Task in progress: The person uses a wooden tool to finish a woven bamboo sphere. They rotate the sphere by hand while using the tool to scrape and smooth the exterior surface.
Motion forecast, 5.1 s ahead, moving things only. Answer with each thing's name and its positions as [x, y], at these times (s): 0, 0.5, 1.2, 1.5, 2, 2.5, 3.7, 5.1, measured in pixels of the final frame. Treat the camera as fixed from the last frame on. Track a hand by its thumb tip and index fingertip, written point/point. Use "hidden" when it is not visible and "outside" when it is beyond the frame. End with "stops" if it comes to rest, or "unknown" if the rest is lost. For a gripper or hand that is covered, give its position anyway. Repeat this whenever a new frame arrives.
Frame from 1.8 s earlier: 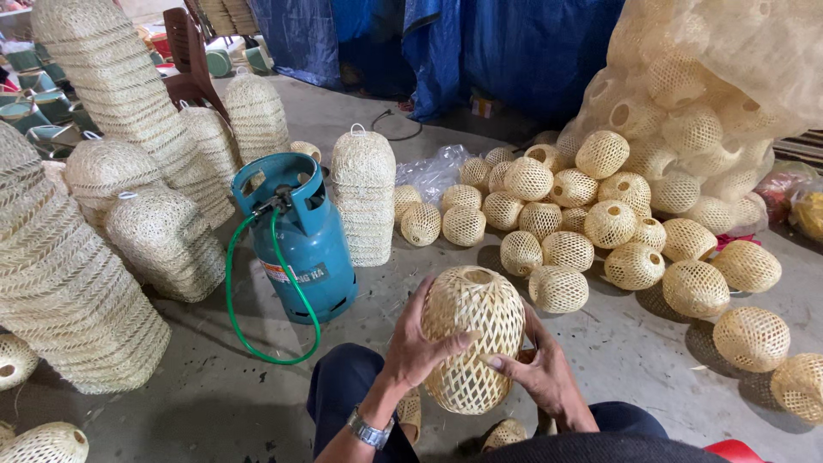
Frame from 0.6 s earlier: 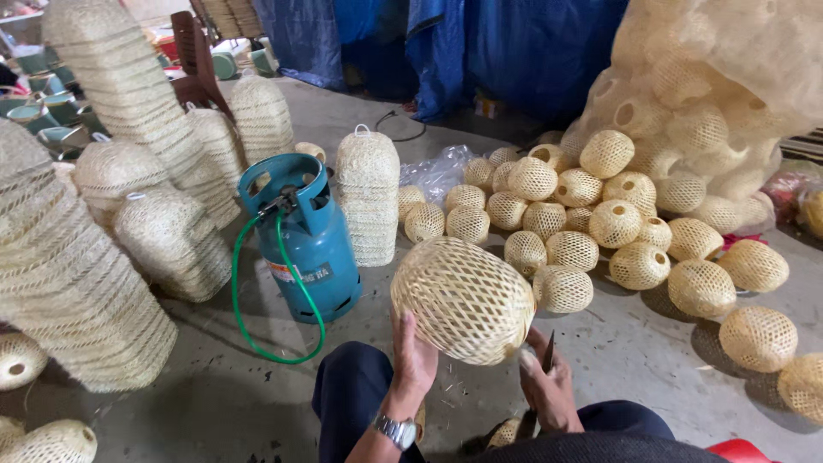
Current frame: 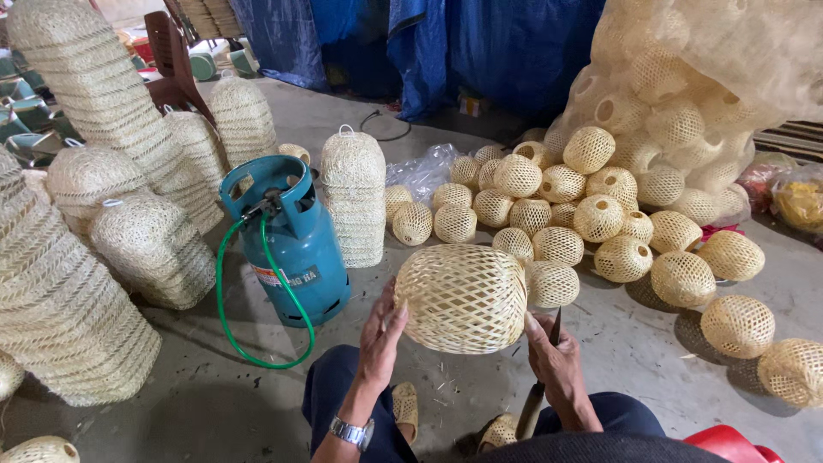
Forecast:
woven bamboo sphere: [460, 298] [452, 318] [453, 316] [469, 311] [473, 318] [476, 311] [455, 299] [449, 296]
wooden-handled scraping knife: [540, 383] [556, 387] [554, 406] [550, 387] [557, 386] [560, 387] [535, 382] [562, 365]
left hand: [400, 308]/[399, 280] [380, 313]/[392, 292] [383, 302]/[396, 299] [410, 328]/[407, 295] [420, 331]/[408, 290] [430, 330]/[413, 284] [427, 344]/[391, 288] [425, 355]/[384, 299]
right hand: [530, 321]/[518, 322] [523, 329]/[536, 284] [518, 338]/[525, 309] [533, 325]/[526, 334] [544, 320]/[531, 327] [533, 327]/[529, 318] [478, 341]/[485, 318] [492, 339]/[493, 288]

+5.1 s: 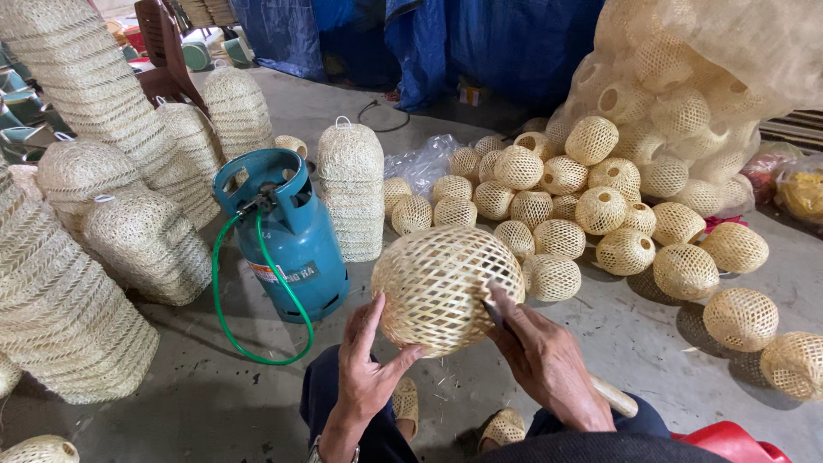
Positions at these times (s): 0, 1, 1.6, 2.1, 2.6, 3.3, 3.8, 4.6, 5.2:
wooden-handled scraping knife: [563, 360] [560, 357] [569, 374] [574, 370] [543, 371] [552, 376] [555, 371] [563, 374] [560, 360]
left hand: [423, 351]/[381, 295] [415, 348]/[374, 293] [419, 352]/[378, 293] [415, 350]/[374, 296] [422, 357]/[375, 300] [419, 358]/[370, 301] [419, 359]/[372, 300] [419, 361]/[374, 304] [423, 372]/[386, 313]
right hand: [492, 334]/[493, 282] [491, 335]/[498, 277] [488, 339]/[474, 296] [553, 314]/[553, 287] [504, 342]/[515, 302] [501, 342]/[517, 289] [497, 338]/[503, 290] [541, 320]/[535, 292] [489, 335]/[493, 276]

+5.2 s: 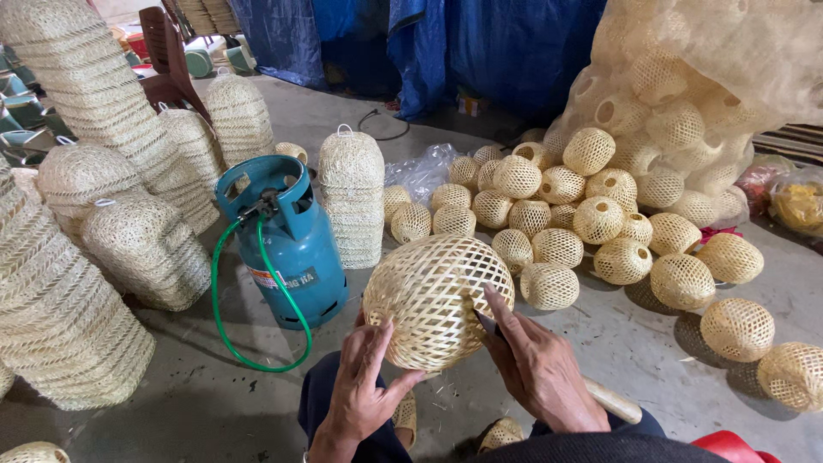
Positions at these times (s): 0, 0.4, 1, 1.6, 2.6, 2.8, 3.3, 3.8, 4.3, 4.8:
woven bamboo sphere: [438, 301] [430, 299] [435, 298] [436, 302] [442, 301] [438, 299] [423, 291] [409, 284] [429, 305] [454, 312]
wooden-handled scraping knife: [557, 365] [558, 395] [539, 386] [565, 368] [527, 364] [521, 365] [513, 371] [507, 376] [539, 382] [546, 382]
left hand: [421, 377]/[386, 318] [421, 371]/[388, 313] [419, 368]/[383, 308] [423, 375]/[394, 313] [425, 376]/[389, 318] [427, 374]/[390, 319] [421, 367]/[392, 323] [418, 359]/[411, 332] [436, 370]/[402, 319] [428, 370]/[392, 312]
right hand: [487, 340]/[491, 282] [466, 357]/[453, 323] [479, 356]/[477, 301] [482, 342]/[459, 306] [484, 340]/[481, 294] [481, 333]/[473, 302] [476, 342]/[479, 295] [471, 330]/[471, 293] [485, 343]/[486, 312] [530, 321]/[521, 309]

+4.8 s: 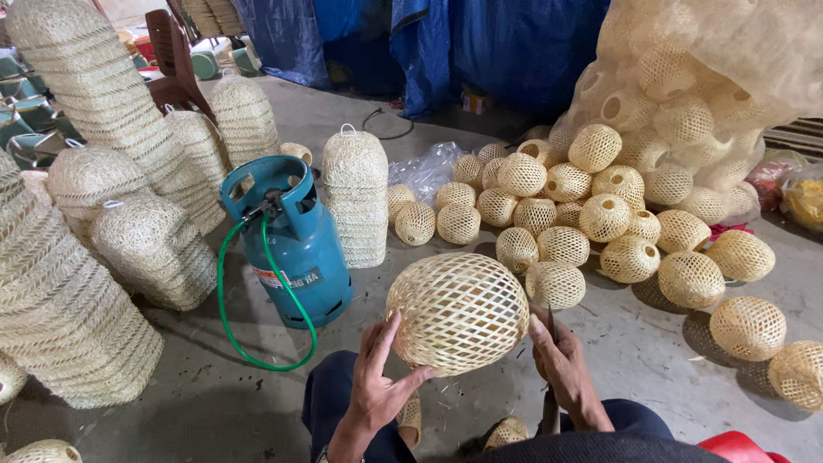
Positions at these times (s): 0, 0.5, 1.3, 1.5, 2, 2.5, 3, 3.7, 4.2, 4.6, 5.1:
woven bamboo sphere: [458, 313] [462, 314] [457, 301] [455, 304] [451, 311] [472, 317] [461, 303] [462, 305] [438, 289] [437, 291] [434, 296]
wooden-handled scraping knife: [552, 383] [553, 384] [536, 378] [534, 377] [566, 400] [553, 389] [560, 402] [541, 394] [525, 390] [521, 389] [512, 397]
left hand: [432, 371]/[396, 312] [425, 351]/[391, 293] [440, 355]/[401, 296] [439, 357]/[402, 296] [422, 338]/[388, 285] [436, 363]/[404, 288] [444, 375]/[410, 310] [444, 382]/[417, 320] [434, 367]/[412, 325] [433, 368]/[417, 329] [429, 367]/[432, 328]
right hand: [535, 322]/[527, 310] [521, 323]/[519, 303] [482, 348]/[492, 319] [479, 347]/[487, 320] [518, 333]/[524, 308] [532, 329]/[528, 326] [522, 351]/[530, 324] [495, 358]/[498, 328] [491, 359]/[503, 306] [482, 352]/[484, 306] [484, 358]/[481, 321]

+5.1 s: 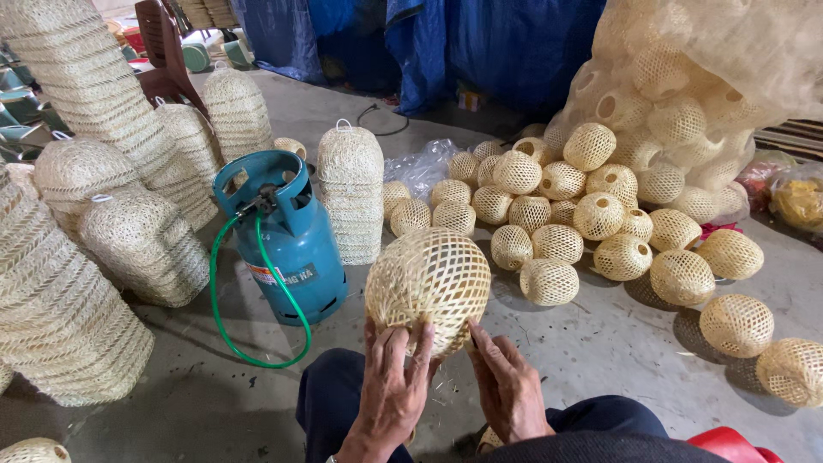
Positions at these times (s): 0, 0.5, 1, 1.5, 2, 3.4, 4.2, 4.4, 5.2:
woven bamboo sphere: [428, 292] [431, 293] [437, 294] [435, 299] [447, 297] [434, 300] [425, 298] stops
wooden-handled scraping knife: [505, 392] [516, 387] [525, 391] [516, 400] [517, 391] [499, 406] [479, 418] [484, 396] [482, 390]
left hand: [423, 363]/[427, 324] [425, 362]/[423, 324] [425, 368]/[428, 327] [429, 364]/[428, 325] [437, 365]/[401, 307] [435, 363]/[411, 303] [432, 357]/[416, 306] [427, 365]/[418, 311] [422, 365]/[418, 313]
right hand: [478, 354]/[476, 317] [488, 354]/[496, 307] [473, 350]/[471, 307] [477, 371]/[471, 334] [486, 368]/[503, 312] [465, 383]/[458, 336] [447, 391]/[436, 356] [457, 367]/[469, 319] [454, 359]/[469, 307]

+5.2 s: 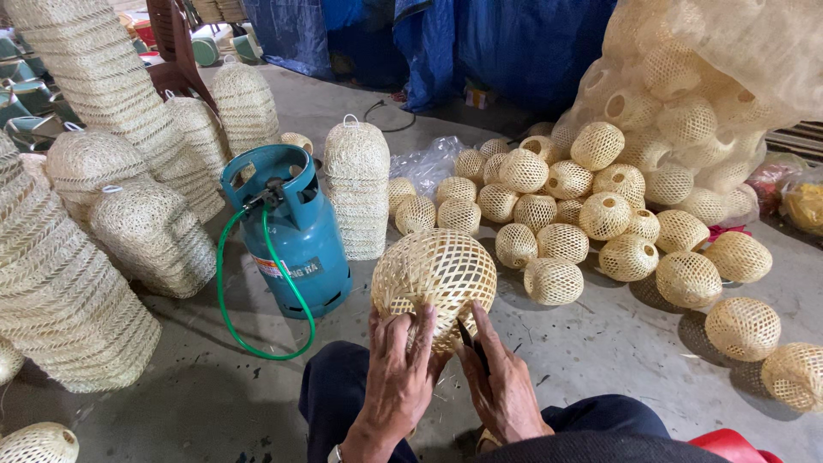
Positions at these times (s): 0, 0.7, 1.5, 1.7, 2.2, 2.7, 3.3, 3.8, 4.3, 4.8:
woven bamboo sphere: [433, 292] [423, 287] [460, 300] [460, 299] [456, 288] [439, 295] [415, 296] [418, 300] [414, 300] [433, 299]
wooden-handled scraping knife: [489, 383] [499, 399] [538, 373] [538, 371] [528, 382] [522, 381] [515, 386] [519, 393] [494, 397] [553, 390]
left hand: [429, 357]/[428, 305] [441, 340]/[413, 289] [458, 372]/[438, 304] [457, 375]/[441, 304] [456, 364]/[439, 300] [451, 366]/[434, 298] [456, 358]/[422, 294] [448, 358]/[425, 296] [451, 357]/[416, 289] [455, 358]/[409, 294]
right hand: [462, 351]/[479, 300] [483, 350]/[486, 326] [478, 356]/[480, 319] [477, 357]/[478, 323] [476, 364]/[481, 330] [485, 355]/[483, 317] [464, 358]/[479, 306] [462, 357]/[457, 315] [461, 358]/[459, 318] [547, 351]/[554, 322]

